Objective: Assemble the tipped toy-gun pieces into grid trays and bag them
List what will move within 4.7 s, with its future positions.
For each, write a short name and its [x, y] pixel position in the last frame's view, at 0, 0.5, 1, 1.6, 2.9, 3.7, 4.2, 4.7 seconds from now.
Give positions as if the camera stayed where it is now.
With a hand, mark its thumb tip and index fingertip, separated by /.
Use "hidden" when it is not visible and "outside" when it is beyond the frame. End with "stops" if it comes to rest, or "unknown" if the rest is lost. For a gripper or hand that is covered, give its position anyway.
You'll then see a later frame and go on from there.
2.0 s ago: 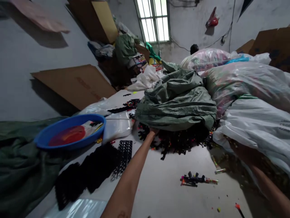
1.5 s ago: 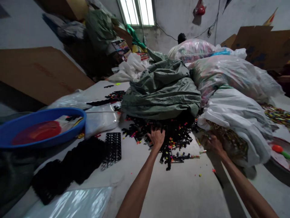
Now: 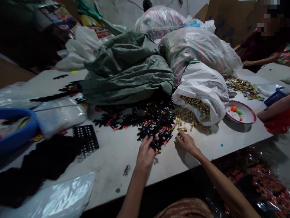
black toy gun: [153, 144] [158, 147] [158, 162] [155, 164] [132, 168] stops
black toy gun: hidden hidden hidden hidden [158, 148] [156, 153] [154, 156] [126, 160]
gold barrel tube: [179, 135] [169, 139] [169, 144] [166, 151] hidden hidden hidden [157, 156]
gold barrel tube: hidden hidden hidden hidden [169, 138] [164, 146] [164, 152] hidden
left hand: [154, 137]/[153, 135] [163, 141]/[161, 142] [165, 153]/[166, 157] [165, 159]/[169, 158] [163, 148]/[165, 147] [162, 153]/[165, 154] [163, 156]/[166, 158] [157, 142]/[157, 141]
right hand: [178, 138]/[178, 137] [170, 136]/[173, 138] [169, 139]/[171, 139] [168, 146]/[167, 146] [168, 137]/[171, 143] [167, 146]/[165, 145] [165, 151]/[164, 152] [178, 145]/[173, 142]

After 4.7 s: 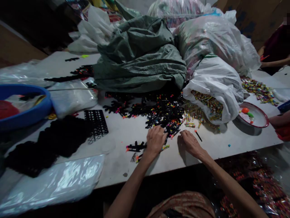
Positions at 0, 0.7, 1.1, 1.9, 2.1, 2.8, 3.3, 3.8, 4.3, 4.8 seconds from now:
black toy gun: hidden [163, 135] [161, 134] [127, 136] stops
black toy gun: hidden hidden hidden hidden hidden [164, 139] [170, 137] [176, 135] [173, 148] [172, 154]
gold barrel tube: hidden [172, 138] [171, 139] [142, 145] [137, 146] stops
gold barrel tube: hidden hidden hidden hidden [188, 120] [181, 139] [185, 138] [189, 137] [182, 144] [180, 150]
left hand: [165, 134]/[164, 133] [166, 131]/[164, 130] [166, 133]/[163, 132] [143, 138]/[139, 136] [139, 138]/[130, 133] [165, 131]/[164, 132] unknown
right hand: [185, 140]/[180, 135] [174, 142]/[171, 141] [174, 143]/[171, 140] [173, 139]/[171, 132] [192, 127]/[188, 123] [180, 134]/[181, 136] unknown

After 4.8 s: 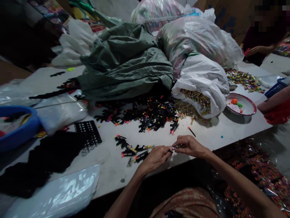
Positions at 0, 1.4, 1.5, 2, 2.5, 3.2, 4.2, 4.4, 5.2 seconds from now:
black toy gun: [167, 153] [141, 175] [132, 167] [148, 156] stops
black toy gun: hidden hidden hidden [142, 127] [152, 132] [137, 144] [132, 145] [137, 146] [121, 144]
gold barrel tube: [174, 148] [149, 160] [147, 161] [162, 151] stops
gold barrel tube: hidden hidden hidden hidden [160, 135] [159, 140] [154, 145] [153, 149] hidden
left hand: [171, 152]/[169, 159] [146, 179]/[152, 171] [139, 167]/[141, 163] [146, 130]/[146, 127] [157, 136]/[157, 136] [156, 143]/[155, 142] [153, 147]/[152, 147] [152, 149]/[150, 147] [168, 128]/[167, 127]
right hand: [175, 151]/[172, 149] [151, 175]/[153, 173] [154, 165]/[156, 159] [171, 140]/[169, 140] [160, 135]/[158, 134] [162, 140]/[161, 137] [158, 148]/[153, 146] [156, 151]/[151, 151] [179, 116]/[178, 117]

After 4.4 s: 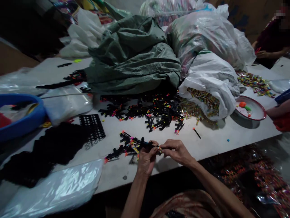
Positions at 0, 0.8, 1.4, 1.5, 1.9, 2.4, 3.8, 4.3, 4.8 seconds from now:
black toy gun: [145, 145] [130, 141] [130, 141] [130, 141] [130, 141] [130, 141] hidden hidden hidden
black toy gun: hidden hidden hidden hidden [169, 118] [173, 135] [152, 140] hidden hidden
black toy gun: hidden hidden hidden hidden hidden hidden hidden [163, 121] [161, 130]
gold barrel tube: hidden hidden hidden hidden [197, 116] [181, 132] [166, 143] hidden hidden
gold barrel tube: hidden hidden hidden hidden hidden hidden hidden [196, 109] [175, 136]
left hand: [158, 148]/[155, 145] [174, 128]/[173, 126] [165, 120]/[171, 117] [168, 117]/[172, 117] [173, 120]/[173, 121] [179, 136]/[179, 139] [156, 137]/[155, 134] [165, 126]/[164, 126] [171, 126]/[168, 126]
right hand: [162, 151]/[158, 150] [185, 115]/[184, 116] [171, 144]/[171, 144] [167, 145]/[167, 142] [198, 117]/[199, 118] [185, 132]/[181, 134] [185, 132]/[184, 125] [196, 114]/[195, 114] [175, 138]/[173, 136]

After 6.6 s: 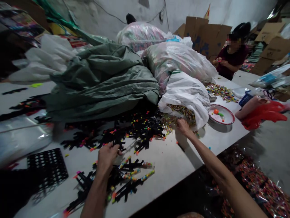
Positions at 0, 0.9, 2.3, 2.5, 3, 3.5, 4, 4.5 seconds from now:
black toy gun: hidden hidden [134, 142] [137, 144] [138, 157] [132, 167] [108, 175] [108, 175]
gold barrel tube: [177, 123] [160, 148] hidden hidden hidden hidden hidden hidden
gold barrel tube: hidden hidden [166, 146] [164, 146] [161, 152] [158, 157] [144, 168] [144, 168]
right hand: [177, 124]/[176, 124] [159, 152]/[159, 149] [164, 149]/[165, 148] [162, 146]/[162, 149] [159, 157]/[160, 157] [155, 163]/[157, 163] [154, 154]/[160, 159] [161, 152]/[165, 156]

